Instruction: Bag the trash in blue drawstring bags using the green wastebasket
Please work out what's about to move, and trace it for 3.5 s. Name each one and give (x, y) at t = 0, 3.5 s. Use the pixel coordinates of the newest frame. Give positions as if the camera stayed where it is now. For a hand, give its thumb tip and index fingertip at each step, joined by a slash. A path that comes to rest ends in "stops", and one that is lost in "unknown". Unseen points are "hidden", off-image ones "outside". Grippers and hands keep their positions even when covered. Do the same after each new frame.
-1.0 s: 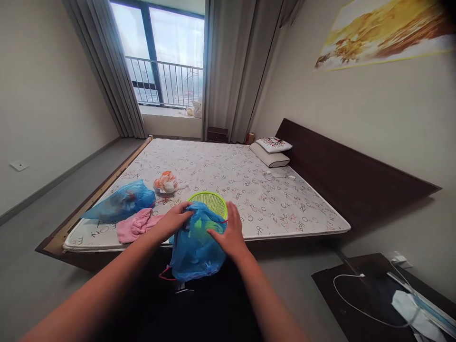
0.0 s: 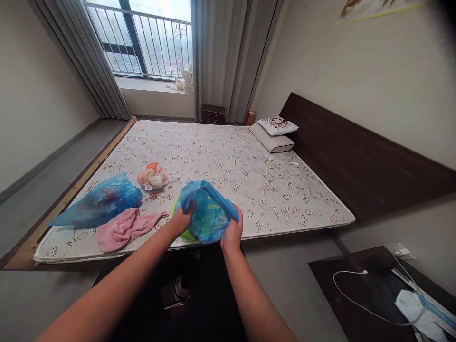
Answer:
blue drawstring bag: (207, 211) (188, 246)
green plastic wastebasket: (196, 224) (188, 248)
left hand: (196, 201)/(198, 198) (162, 227)/(163, 225)
right hand: (230, 214)/(233, 204) (212, 220)/(213, 210)

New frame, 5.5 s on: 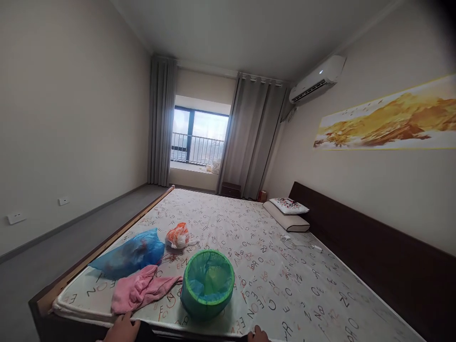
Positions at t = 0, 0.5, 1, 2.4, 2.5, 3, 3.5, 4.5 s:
left hand: (133, 318)/(133, 316) (135, 318)/(135, 314) (136, 317)/(137, 324) stops

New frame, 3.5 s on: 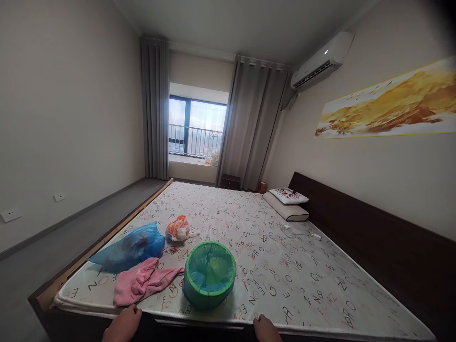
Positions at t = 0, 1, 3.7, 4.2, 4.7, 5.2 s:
crumpled orange and white wrapper: (178, 229) (178, 229) hidden hidden hidden (214, 278)
right hand: (257, 318)/(255, 325) (257, 318)/(255, 325) (247, 304)/(244, 307) (243, 303)/(241, 305) (247, 302)/(245, 308) (240, 282)/(238, 284)

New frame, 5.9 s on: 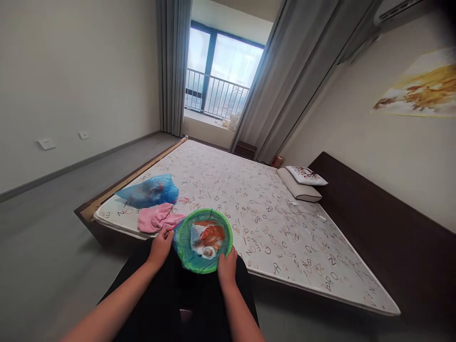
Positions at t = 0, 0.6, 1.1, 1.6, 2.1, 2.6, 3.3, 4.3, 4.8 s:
blue drawstring bag: (201, 243) (219, 245) (207, 246) (210, 248) (217, 241) (215, 249) (231, 238) (237, 235) (240, 233)
green plastic wastebasket: (204, 241) (214, 239) (213, 239) (232, 233) stops
crumpled orange and white wrapper: (207, 238) (216, 238) (210, 237) (211, 239) (218, 237) (215, 241) hidden hidden hidden
left hand: (177, 233)/(177, 231) (204, 244)/(202, 244) (187, 243)/(187, 241) (186, 251)/(186, 249) (181, 228)/(180, 226) (173, 217)/(174, 214) (203, 217)/(207, 204) (236, 261)/(242, 234) (244, 250)/(247, 244)
right hand: (224, 255)/(227, 244) (235, 248)/(237, 252) (230, 247)/(228, 247) (236, 250)/(239, 253) (249, 242)/(244, 238) (254, 239)/(252, 240) (247, 231)/(245, 232) (252, 233)/(249, 234) (269, 232)/(264, 233)

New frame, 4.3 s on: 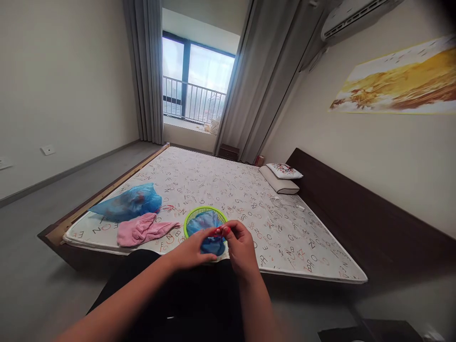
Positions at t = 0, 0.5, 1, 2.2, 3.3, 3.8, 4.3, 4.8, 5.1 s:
left hand: (216, 258)/(220, 231) (221, 245)/(224, 239) (223, 243)/(227, 237) (218, 243)/(218, 230) (206, 225)/(206, 226) (211, 234)/(213, 240) (206, 239)/(213, 236) (213, 257)/(219, 260) (204, 253)/(210, 255)
right hand: (224, 227)/(223, 229) (238, 224)/(235, 226) (244, 222)/(241, 225) (225, 229)/(224, 232) (221, 237)/(225, 248) (217, 242)/(216, 223) (210, 236)/(207, 230) (214, 235)/(214, 236) (243, 227)/(242, 227)

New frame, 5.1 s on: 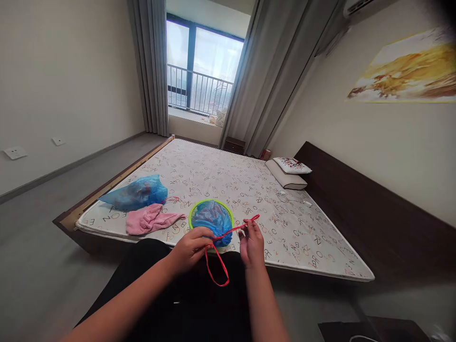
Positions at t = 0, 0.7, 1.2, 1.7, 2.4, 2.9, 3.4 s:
blue drawstring bag: (212, 223) (220, 213) (190, 173) (164, 194) stops
green plastic wastebasket: (211, 222) (206, 233) (211, 228) (211, 227) stops
pink towel: (150, 219) (150, 219) (150, 219) (150, 219) hidden hidden (221, 204)
left hand: (210, 246)/(216, 247) (187, 250)/(188, 239) (187, 254)/(191, 250) (168, 235)/(173, 230) unknown
right hand: (249, 221)/(248, 221) (217, 182)/(217, 176) (187, 144)/(193, 136) (217, 230)/(218, 227) (236, 252)/(233, 251) (241, 250)/(238, 250) (250, 253)/(249, 252)

